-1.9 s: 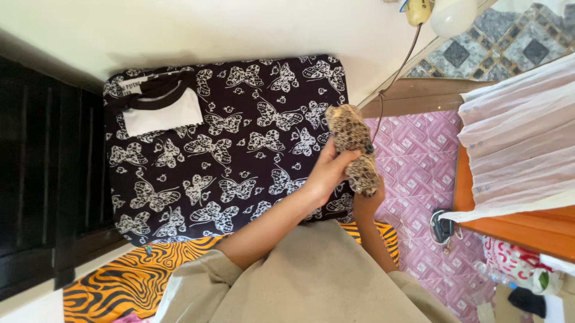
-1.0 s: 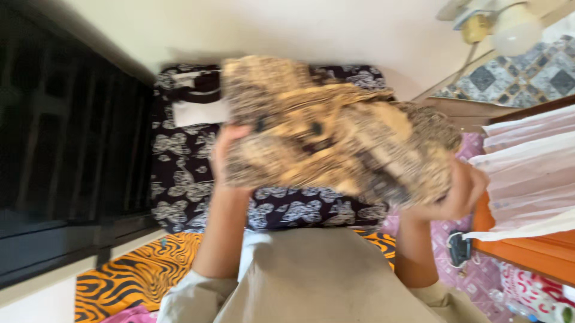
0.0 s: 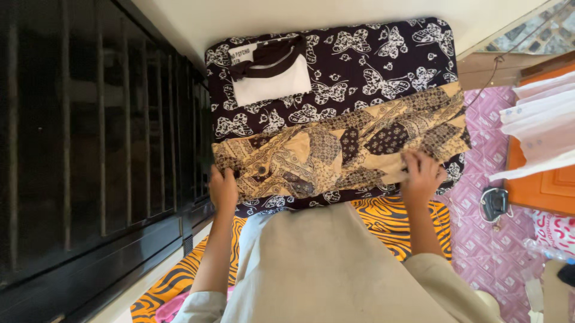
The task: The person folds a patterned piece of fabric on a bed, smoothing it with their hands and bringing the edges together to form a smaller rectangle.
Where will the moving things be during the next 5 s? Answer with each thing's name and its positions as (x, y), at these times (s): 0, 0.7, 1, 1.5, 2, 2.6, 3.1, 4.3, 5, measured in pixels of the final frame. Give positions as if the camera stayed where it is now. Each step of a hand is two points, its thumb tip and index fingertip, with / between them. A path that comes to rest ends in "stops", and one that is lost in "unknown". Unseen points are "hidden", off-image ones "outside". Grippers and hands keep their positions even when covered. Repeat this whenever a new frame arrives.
tan and brown batik patterned garment: (341, 151) (337, 152) (339, 148) (336, 148) (334, 145) (332, 147) (330, 145) (340, 144) (341, 145)
left hand: (229, 168)/(221, 165) (227, 163)/(216, 169) (228, 163)/(216, 169) (229, 162)/(217, 167) (224, 160)/(213, 168) (216, 163)/(208, 169) (213, 162)/(207, 169) (342, 175)/(336, 161) (331, 175)/(335, 168)
right hand: (411, 169)/(407, 153) (445, 184)/(447, 172) (454, 167)/(458, 158) (443, 116)/(447, 108) (452, 141)/(454, 156) (470, 155)/(463, 150) (466, 152)/(471, 148) (433, 149)/(440, 141) (476, 157)/(480, 157)

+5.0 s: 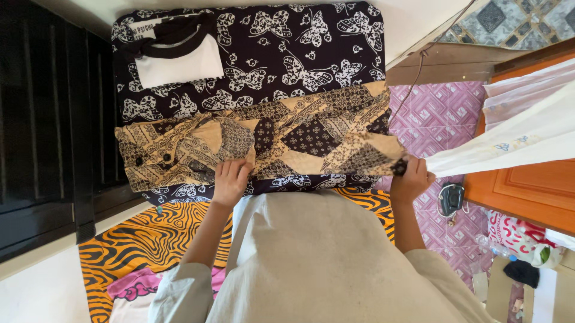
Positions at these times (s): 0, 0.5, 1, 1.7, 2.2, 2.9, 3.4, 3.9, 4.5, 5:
tan and brown batik patterned garment: (261, 141) (260, 142) (252, 144) (243, 145) (237, 150) (235, 145) (236, 150) (231, 151) (232, 149) (238, 146)
left hand: (246, 172)/(249, 165) (259, 175)/(263, 168) (291, 166)/(295, 158) (138, 162)/(135, 147) (172, 156)/(170, 141) (157, 160)/(151, 137) (159, 161)/(152, 137) (151, 158)/(150, 138) stops
right hand: (403, 161)/(405, 160) (405, 172)/(414, 159) (367, 143)/(372, 128) (328, 143)/(342, 123) (174, 150)/(166, 130) (230, 134)/(243, 123) (235, 139)/(245, 136) (231, 120)/(238, 116) (156, 165)/(150, 144) (224, 139)/(235, 115)

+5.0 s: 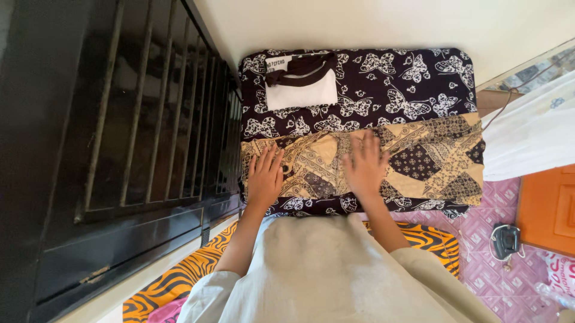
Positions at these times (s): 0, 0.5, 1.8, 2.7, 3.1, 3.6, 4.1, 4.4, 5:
left hand: (280, 169)/(282, 150) (280, 169)/(281, 151) (280, 170)/(281, 152) (280, 173)/(282, 152) (266, 167)/(257, 142) stops
right hand: (344, 155)/(355, 134) (326, 150)/(326, 140) (298, 163)/(298, 142) (286, 166)/(287, 143) (341, 154)/(352, 134) (292, 175)/(292, 157) (346, 175)/(347, 154) (365, 159)/(375, 144) (325, 159)/(328, 138)

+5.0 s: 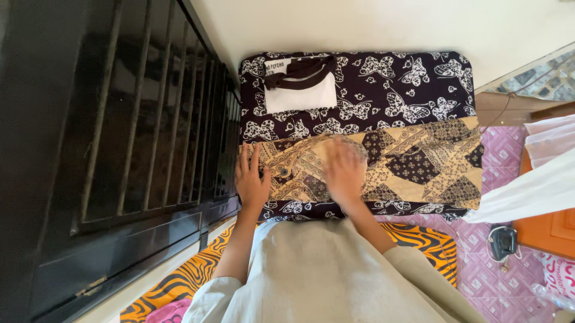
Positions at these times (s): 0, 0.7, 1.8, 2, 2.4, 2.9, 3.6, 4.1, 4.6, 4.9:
left hand: (265, 169)/(257, 144) (266, 169)/(259, 147) (270, 170)/(268, 149) (270, 170)/(268, 150) (270, 173)/(268, 154) (271, 176)/(266, 155) (269, 174)/(265, 153) (288, 164)/(287, 143) (280, 170)/(273, 148) (256, 173)/(250, 153)
right hand: (325, 164)/(329, 142) (281, 163)/(279, 143) (312, 163)/(313, 147) (286, 188)/(279, 166) (337, 163)/(343, 141) (310, 157)/(311, 143) (327, 163)/(334, 141) (328, 148)/(332, 142) (330, 159)/(336, 139) (363, 156)/(373, 136)

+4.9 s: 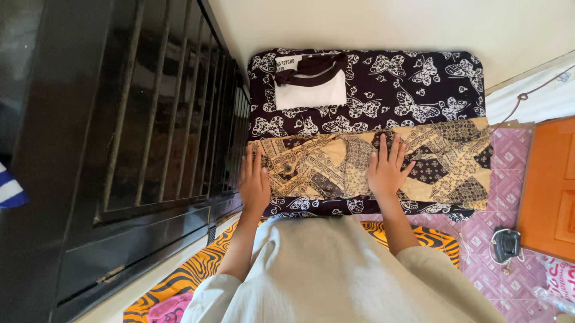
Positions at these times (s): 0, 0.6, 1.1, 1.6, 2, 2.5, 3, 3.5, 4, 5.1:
left hand: (264, 169)/(259, 148) (298, 183)/(297, 160) (258, 177)/(245, 160) (291, 179)/(283, 156) (261, 172)/(253, 154) (266, 169)/(264, 154) (281, 168)/(276, 147) stops
right hand: (372, 154)/(381, 134) (313, 181)/(313, 157) (369, 160)/(382, 144) (305, 183)/(304, 160) (318, 164)/(319, 157) (291, 158)/(296, 160) (285, 166)/(285, 148) (330, 159)/(338, 138) (378, 157)/(388, 155) (383, 151)/(391, 149)

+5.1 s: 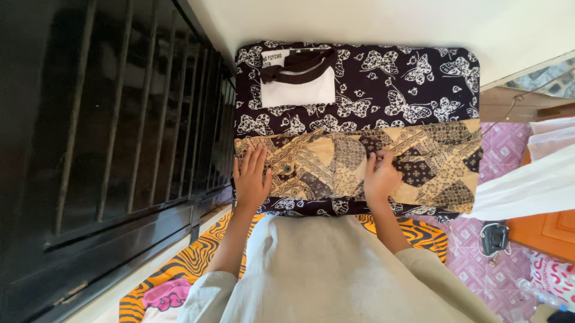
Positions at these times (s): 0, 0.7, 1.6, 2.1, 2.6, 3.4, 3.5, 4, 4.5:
right hand: (372, 154)/(380, 152) (289, 170)/(289, 145) (290, 200)/(282, 174) (350, 178)/(344, 157) (315, 166)/(320, 143) (361, 153)/(373, 134) (338, 165)/(346, 139) (347, 177)/(343, 155) (322, 172)/(323, 149)

